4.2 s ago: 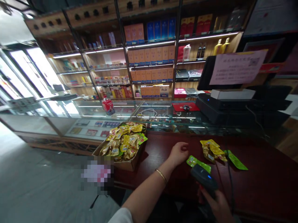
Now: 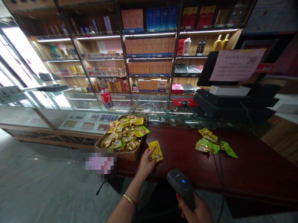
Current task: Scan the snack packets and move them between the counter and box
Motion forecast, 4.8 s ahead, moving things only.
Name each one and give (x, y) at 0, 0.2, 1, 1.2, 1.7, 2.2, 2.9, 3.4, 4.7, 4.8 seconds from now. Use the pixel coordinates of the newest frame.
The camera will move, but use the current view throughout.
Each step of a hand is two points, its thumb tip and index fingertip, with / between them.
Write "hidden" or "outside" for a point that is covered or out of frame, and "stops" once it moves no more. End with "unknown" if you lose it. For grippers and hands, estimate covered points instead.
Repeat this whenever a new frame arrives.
black handheld barcode scanner: (181, 183) (178, 183) (176, 178) (177, 177) (202, 164) (208, 167) (205, 165) (198, 171) (177, 182) (176, 182)
yellow snack packet: (156, 151) (155, 151) (157, 152) (158, 152) (182, 150) (208, 144) stops
green snack packet: (141, 131) (141, 131) (141, 131) (141, 131) (141, 131) (141, 131) (141, 130) (156, 156) stops
left hand: (156, 158)/(156, 147) (157, 161)/(155, 145) (156, 163)/(157, 147) (156, 163)/(157, 146) (182, 159)/(185, 149) (210, 152)/(207, 140) (144, 131)/(146, 129) (155, 153)/(152, 146) (157, 162)/(157, 150) (157, 161)/(157, 149)
right hand: (178, 193)/(179, 200) (176, 193)/(176, 200) (174, 186)/(175, 194) (174, 187)/(175, 194) (200, 171)/(199, 176) (204, 173)/(201, 178) (202, 172)/(198, 173) (194, 178)/(195, 184) (176, 192)/(176, 196) (175, 192)/(176, 195)

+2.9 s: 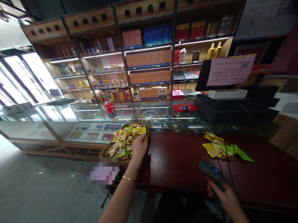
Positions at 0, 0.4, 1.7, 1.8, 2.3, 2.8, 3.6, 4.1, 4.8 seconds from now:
black handheld barcode scanner: (212, 172) (205, 178) (184, 190) (183, 190) (183, 189) (182, 189) (209, 168) (211, 169) (206, 168)
green snack packet: (145, 137) (161, 164) (162, 163) (162, 163) (161, 164) (161, 164) (203, 149) (212, 149) (212, 149)
left hand: (148, 139)/(149, 136) (159, 160)/(156, 154) (162, 170)/(162, 157) (162, 169)/(161, 157) (161, 169)/(160, 158) (162, 168)/(162, 159) (201, 153)/(201, 147) (181, 144)/(180, 135) (139, 137)/(139, 133)
right hand: (209, 180)/(206, 181) (201, 186)/(203, 193) (183, 202)/(184, 207) (182, 202)/(183, 206) (182, 200)/(182, 204) (180, 199)/(182, 209) (205, 174)/(201, 177) (208, 177)/(205, 178) (203, 175)/(200, 175)

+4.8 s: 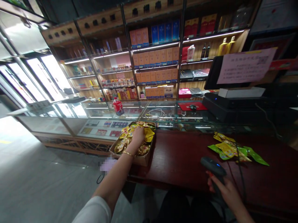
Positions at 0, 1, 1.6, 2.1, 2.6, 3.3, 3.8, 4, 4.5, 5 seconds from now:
black handheld barcode scanner: (214, 168) (197, 190) (218, 171) (223, 176) (217, 172) (209, 171) (192, 194) (191, 193) (207, 175) (219, 170)
yellow snack packet: hidden (170, 161) (205, 149) (217, 149) stops
yellow snack packet: hidden hidden hidden hidden hidden (162, 158) (164, 163) (164, 164) (172, 160) (212, 152)
left hand: (145, 134)/(145, 131) (172, 158)/(171, 161) (206, 152)/(202, 146) (206, 144)/(202, 136) (145, 144)/(146, 138) (156, 146)/(165, 150) (159, 150)/(169, 150) (159, 150)/(169, 151) (171, 158)/(171, 151) (210, 146)/(202, 144)
right hand: (211, 175)/(207, 175) (196, 199)/(196, 205) (215, 177)/(209, 179) (217, 181)/(213, 185) (213, 178)/(209, 182) (206, 179)/(204, 183) (190, 204)/(192, 216) (189, 204)/(193, 217) (205, 182)/(205, 191) (215, 175)/(210, 178)

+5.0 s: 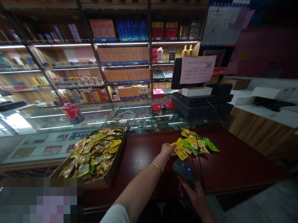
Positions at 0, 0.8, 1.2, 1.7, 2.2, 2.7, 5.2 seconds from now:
black handheld barcode scanner: (184, 172) (186, 173) (183, 174) (182, 172) (167, 208) (169, 215) hidden
gold snack packet: hidden hidden (96, 171) (132, 178) (138, 181) (139, 181) (182, 159)
left hand: (178, 145)/(172, 145) (108, 159)/(110, 155) (102, 168)/(102, 165) (130, 165)/(126, 164) (140, 168)/(140, 165) (141, 169)/(143, 168) (114, 157)/(119, 148)
right hand: (181, 179)/(178, 182) (182, 182)/(180, 181) (179, 183)/(178, 181) (177, 182)/(177, 181) outside outside unknown

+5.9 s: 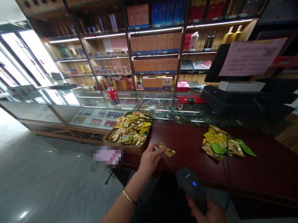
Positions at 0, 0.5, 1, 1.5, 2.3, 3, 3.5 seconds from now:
black handheld barcode scanner: hidden (188, 183) (187, 177) (182, 173) (171, 170) (171, 169) (179, 169)
gold snack packet: (167, 150) (164, 156) (162, 156) (162, 156) (159, 157) (159, 158) (162, 153)
left hand: (159, 152)/(165, 149) (162, 159)/(161, 148) (160, 160)/(160, 146) (159, 159)/(161, 146) (159, 153)/(161, 150) (160, 155)/(158, 146) (163, 153)/(161, 142)

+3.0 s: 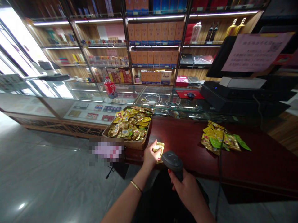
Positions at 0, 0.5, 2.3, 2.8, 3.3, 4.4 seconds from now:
black handheld barcode scanner: (173, 163) (181, 163) (208, 164) (200, 164) (192, 163) (192, 168)
gold snack packet: (159, 152) (163, 147) (208, 144) hidden hidden hidden
yellow snack packet: hidden hidden hidden hidden (146, 120) (161, 151)
left hand: (161, 150)/(159, 140) (163, 148)/(162, 137) (212, 147)/(209, 140) (208, 140)/(210, 131) (145, 123)/(146, 120) (156, 149)/(160, 144)
right hand: (170, 170)/(170, 175) (177, 170)/(178, 174) (206, 171)/(202, 178) unknown

